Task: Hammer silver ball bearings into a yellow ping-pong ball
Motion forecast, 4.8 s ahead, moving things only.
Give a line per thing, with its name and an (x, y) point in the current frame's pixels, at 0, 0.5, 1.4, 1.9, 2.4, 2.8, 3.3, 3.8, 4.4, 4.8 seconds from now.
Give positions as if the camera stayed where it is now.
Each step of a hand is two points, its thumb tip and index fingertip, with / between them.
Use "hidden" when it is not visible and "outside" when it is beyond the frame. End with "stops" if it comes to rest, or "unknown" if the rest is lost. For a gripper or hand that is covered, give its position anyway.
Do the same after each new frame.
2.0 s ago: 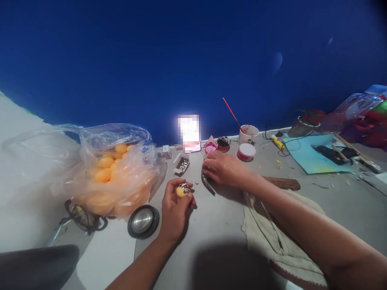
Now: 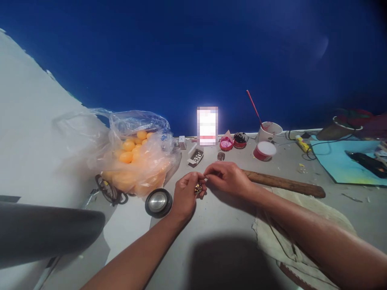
yellow ping-pong ball with silver studs: (197, 188) (201, 176) (206, 176) (205, 175) stops
small silver stud: (206, 179) (208, 171) (212, 169) (212, 170) (223, 150) (227, 145) (230, 147) (218, 159) (226, 149) (212, 174)
left hand: (198, 171)/(203, 179) (208, 178)/(203, 169) (204, 177)/(203, 167) (205, 177)/(203, 169) (208, 180)/(202, 169) stops
right hand: (210, 176)/(205, 179) (211, 169)/(211, 171) (211, 170)/(212, 170) (212, 172)/(213, 172) (225, 150)/(225, 149) (229, 145)/(229, 143) (234, 146)/(235, 143) (224, 163)/(222, 163) (229, 151)/(230, 150) (212, 176)/(213, 176)

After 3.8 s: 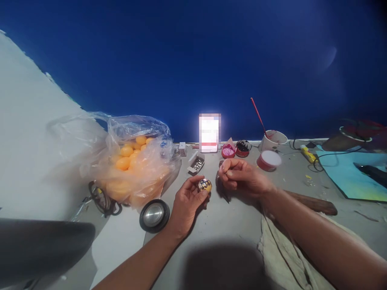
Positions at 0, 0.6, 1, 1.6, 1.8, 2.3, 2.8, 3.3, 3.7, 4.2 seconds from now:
small silver stud: (221, 170) (229, 159) (214, 186) (212, 186) (213, 186) (214, 181) (210, 184) (209, 186) stops
right hand: (228, 175)/(225, 174) (232, 162)/(233, 160) (214, 188)/(215, 188) (214, 188)/(213, 186) (215, 188)/(213, 186) (217, 182)/(216, 181) (210, 185)/(212, 186) (210, 188)/(211, 187) stops

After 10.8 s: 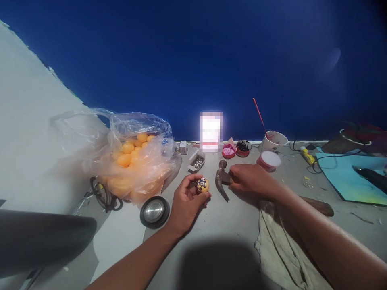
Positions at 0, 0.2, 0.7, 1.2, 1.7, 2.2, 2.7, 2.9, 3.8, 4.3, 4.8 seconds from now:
yellow ping-pong ball with silver studs: (203, 185) (201, 186) (205, 187) (206, 188) (208, 190) stops
claw hammer with wooden handle: (257, 187) (253, 177) (241, 164) (236, 168) (242, 167) (243, 168) (240, 169) (242, 167) (241, 169) (242, 167) (240, 171)
left hand: (211, 192)/(201, 179) (210, 193)/(200, 180) (213, 193)/(207, 181) (214, 194)/(208, 183) (215, 198)/(210, 185) (216, 199)/(210, 186) (217, 200)/(209, 186) (217, 200)/(210, 186) (218, 200)/(210, 187) (215, 199)/(209, 186) (214, 201)/(210, 188)
right hand: (233, 182)/(237, 181) (230, 172)/(230, 175) (227, 179)/(226, 173) (227, 181)/(229, 178) (222, 181)/(226, 174) (222, 181)/(224, 173) (221, 182)/(226, 175) stops

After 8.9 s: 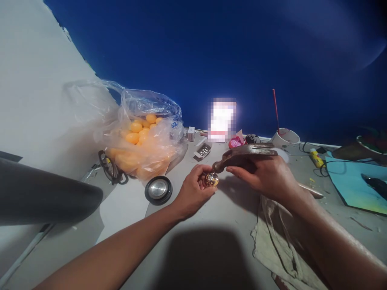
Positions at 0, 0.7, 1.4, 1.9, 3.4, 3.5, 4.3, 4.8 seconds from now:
left hand: (215, 190)/(213, 174) (219, 188)/(217, 173) (216, 188)/(213, 172) (218, 187)/(211, 168) (216, 181)/(214, 169) (216, 182)/(212, 167) (216, 185)/(209, 167) (213, 187)/(210, 168)

